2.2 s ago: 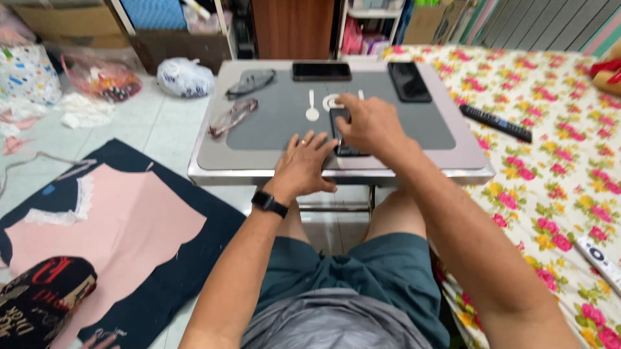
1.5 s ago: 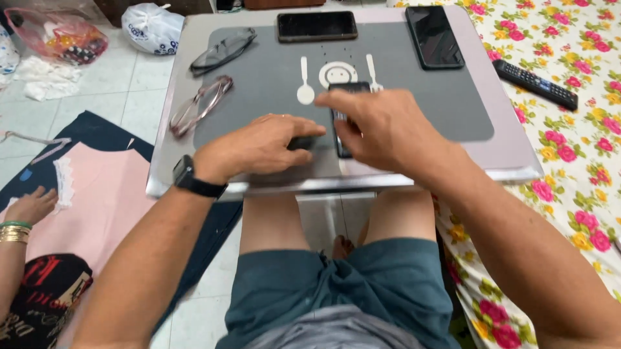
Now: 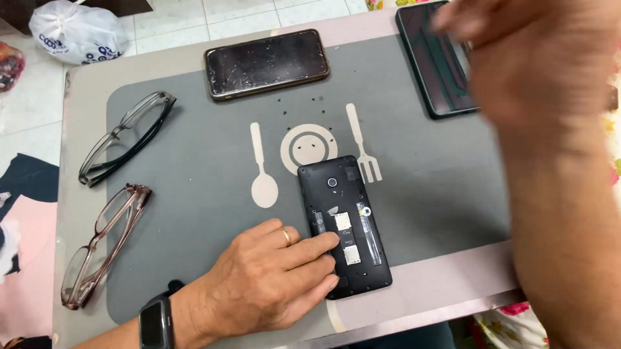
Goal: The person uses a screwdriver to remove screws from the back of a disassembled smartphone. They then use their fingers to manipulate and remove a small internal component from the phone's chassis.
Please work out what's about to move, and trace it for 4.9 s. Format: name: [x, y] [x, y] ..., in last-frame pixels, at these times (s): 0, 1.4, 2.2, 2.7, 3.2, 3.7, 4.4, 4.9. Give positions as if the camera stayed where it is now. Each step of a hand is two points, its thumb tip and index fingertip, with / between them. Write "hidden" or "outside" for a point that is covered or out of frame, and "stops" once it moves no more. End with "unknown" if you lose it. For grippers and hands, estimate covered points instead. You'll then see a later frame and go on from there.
gold precision screwdriver: hidden [363, 78] [379, 72] [407, 117] [406, 122] [407, 131] stops
left hand: [336, 270]/[322, 267] [332, 276]/[329, 263] outside [326, 338]/[343, 327] [319, 230]/[263, 249] [325, 243]/[325, 230] [322, 236]/[322, 228] [320, 235]/[322, 229]
right hand: outside [363, 72]/[365, 44] [384, 64]/[395, 47] [409, 114]/[419, 85] [405, 118]/[411, 86] [404, 129]/[409, 93] [402, 131]/[404, 96] [404, 133]/[406, 97]

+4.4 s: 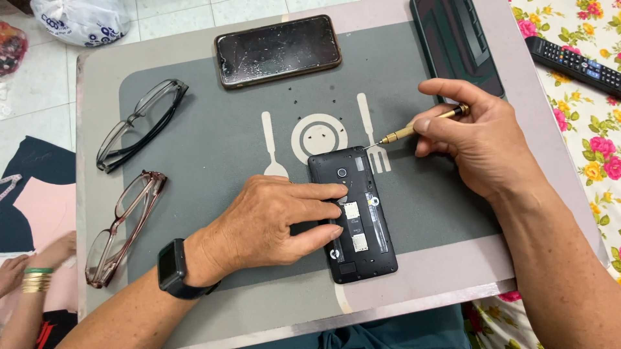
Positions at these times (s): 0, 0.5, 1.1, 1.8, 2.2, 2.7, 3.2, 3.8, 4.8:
gold precision screwdriver: [419, 126] [418, 127] [419, 128] [419, 128] [421, 128] [400, 130] [400, 119] [396, 119] [384, 135]
right hand: [416, 124]/[419, 89] [418, 126]/[421, 89] [416, 127]/[420, 90] [416, 125]/[422, 87] [417, 123]/[423, 88] [408, 124]/[385, 81] [396, 103]/[387, 77] [395, 102]/[383, 81] [395, 133]/[355, 110]

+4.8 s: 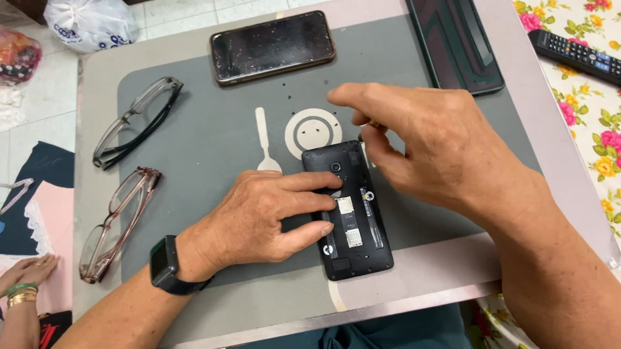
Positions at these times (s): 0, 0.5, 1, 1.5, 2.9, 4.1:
gold precision screwdriver: [372, 127] [362, 113] [355, 119] [360, 108] [360, 112] [353, 114]
left hand: [327, 221]/[332, 210] [325, 225]/[335, 206] [359, 273]/[341, 219] [368, 287]/[347, 227] [363, 295]/[347, 232] [357, 277]/[343, 219]
right hand: [383, 126]/[340, 102] [348, 103]/[345, 80] [354, 84]/[322, 55] [346, 72]/[350, 43] [363, 80]/[348, 53] [359, 85]/[333, 46]

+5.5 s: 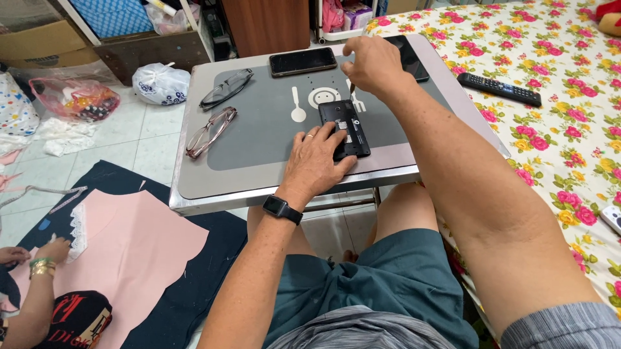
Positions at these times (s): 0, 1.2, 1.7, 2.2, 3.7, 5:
right hand: [344, 62]/[347, 52] [352, 67]/[354, 64] [351, 68]/[350, 56] [347, 67]/[346, 54] [349, 70]/[340, 58] [346, 71]/[340, 55]

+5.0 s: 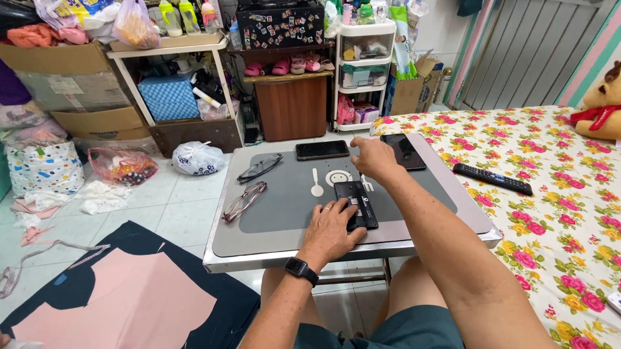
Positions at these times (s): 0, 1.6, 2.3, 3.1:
left hand: [366, 228]/[357, 209] [611, 310]/outside [370, 228]/[358, 203] [365, 228]/[356, 211]

